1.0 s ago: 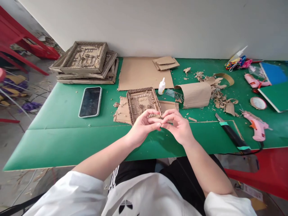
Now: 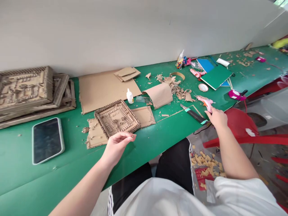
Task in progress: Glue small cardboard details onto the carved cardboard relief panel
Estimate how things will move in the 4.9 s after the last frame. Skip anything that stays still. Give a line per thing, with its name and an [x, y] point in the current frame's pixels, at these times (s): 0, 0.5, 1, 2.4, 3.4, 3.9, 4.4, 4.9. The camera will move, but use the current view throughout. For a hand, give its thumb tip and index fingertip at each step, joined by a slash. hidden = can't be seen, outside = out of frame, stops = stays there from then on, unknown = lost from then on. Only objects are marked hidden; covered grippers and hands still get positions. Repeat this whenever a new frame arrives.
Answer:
small cardboard strip: [133, 136] [110, 140] [115, 138] [113, 133] [100, 128] [105, 129] [110, 130] [114, 131]
left hand: [133, 138]/[130, 137] [110, 141]/[108, 139] [115, 141]/[108, 138] [112, 133]/[112, 134] [102, 131]/[100, 130] [113, 133]/[113, 132] [118, 136]/[120, 134] [112, 132]/[115, 132]
right hand: [207, 111]/[211, 108] [117, 143]/[108, 137] [116, 140]/[116, 142] [125, 112]/[121, 112] [123, 116]/[119, 117] [120, 121]/[116, 121] [120, 121]/[116, 122] [118, 124]/[115, 124]

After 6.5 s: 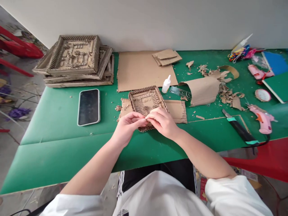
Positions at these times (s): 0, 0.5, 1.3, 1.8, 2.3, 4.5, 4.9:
white glue bottle with yellow label: [166, 85] [166, 85] [166, 85] [166, 85] [166, 85] [181, 89] [147, 103]
small cardboard strip: [146, 119] [145, 118] [144, 118] [142, 117] [129, 108] [136, 115] [137, 118]
left hand: [146, 120]/[143, 118] [145, 119]/[142, 117] [143, 118]/[139, 118] [141, 116]/[136, 117] [128, 109]/[124, 110] [133, 117]/[133, 116] [136, 117]/[135, 119]
right hand: [149, 118]/[146, 120] [149, 119]/[145, 118] [200, 96]/[197, 95] [235, 110]/[237, 107] [179, 90]/[185, 78] [187, 69]/[169, 92] [141, 104]/[139, 110]

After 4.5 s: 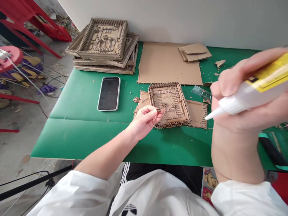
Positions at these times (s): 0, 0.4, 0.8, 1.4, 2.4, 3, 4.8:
white glue bottle with yellow label: hidden [194, 100] [186, 99] [187, 101] [196, 90] [181, 97] [226, 88]
left hand: [157, 112]/[155, 111] [160, 113]/[157, 114] [159, 115]/[157, 116] [159, 115]/[158, 116] [159, 114]/[156, 115] stops
right hand: [268, 63]/[218, 90] [192, 100]/[177, 107] [179, 98]/[172, 103] [180, 102]/[170, 101] [186, 85]/[185, 87] [169, 88]/[173, 97] [226, 79]/[202, 83]

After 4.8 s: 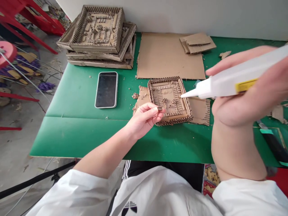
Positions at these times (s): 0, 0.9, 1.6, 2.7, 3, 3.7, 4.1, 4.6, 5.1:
white glue bottle with yellow label: [243, 78] [190, 92] [189, 92] [190, 94] [190, 96] [191, 98] [195, 97] [262, 30] outside
right hand: [240, 69]/[209, 75] [188, 81]/[176, 100] [187, 84]/[176, 100] [181, 89]/[172, 99] [181, 93]/[171, 103] [184, 95]/[169, 102] [198, 98]/[173, 98] [239, 65]/[193, 59] outside

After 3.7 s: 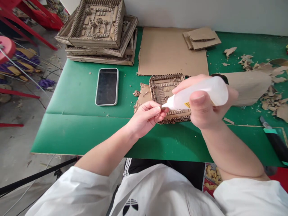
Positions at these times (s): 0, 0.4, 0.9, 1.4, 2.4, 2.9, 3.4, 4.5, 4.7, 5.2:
white glue bottle with yellow label: [198, 95] [203, 94] [283, 17] outside [202, 80] stops
small cardboard strip: [162, 108] [163, 108] [163, 108] [163, 108] [164, 109] [168, 110] stops
left hand: [161, 108]/[160, 110] [162, 109]/[159, 109] [162, 108]/[158, 107] [162, 108]/[159, 107] [164, 109]/[161, 108] [167, 112]/[164, 110] [168, 112]/[164, 105] [168, 111]/[166, 109] [166, 108]/[165, 108] [168, 109]/[166, 110]
right hand: [191, 91]/[173, 99] [207, 95]/[178, 95] [253, 59]/[199, 53] outside [198, 86]/[214, 71] [165, 116]/[167, 110] [168, 115]/[169, 113] [168, 115]/[170, 110] [172, 113]/[177, 105] [183, 105]/[185, 95]

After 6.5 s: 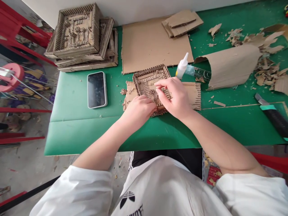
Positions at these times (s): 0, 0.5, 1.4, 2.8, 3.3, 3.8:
left hand: [157, 108]/[155, 112] [157, 109]/[157, 111] [151, 109]/[155, 112] [154, 109]/[156, 113] [153, 109]/[156, 112] [153, 108]/[159, 106]

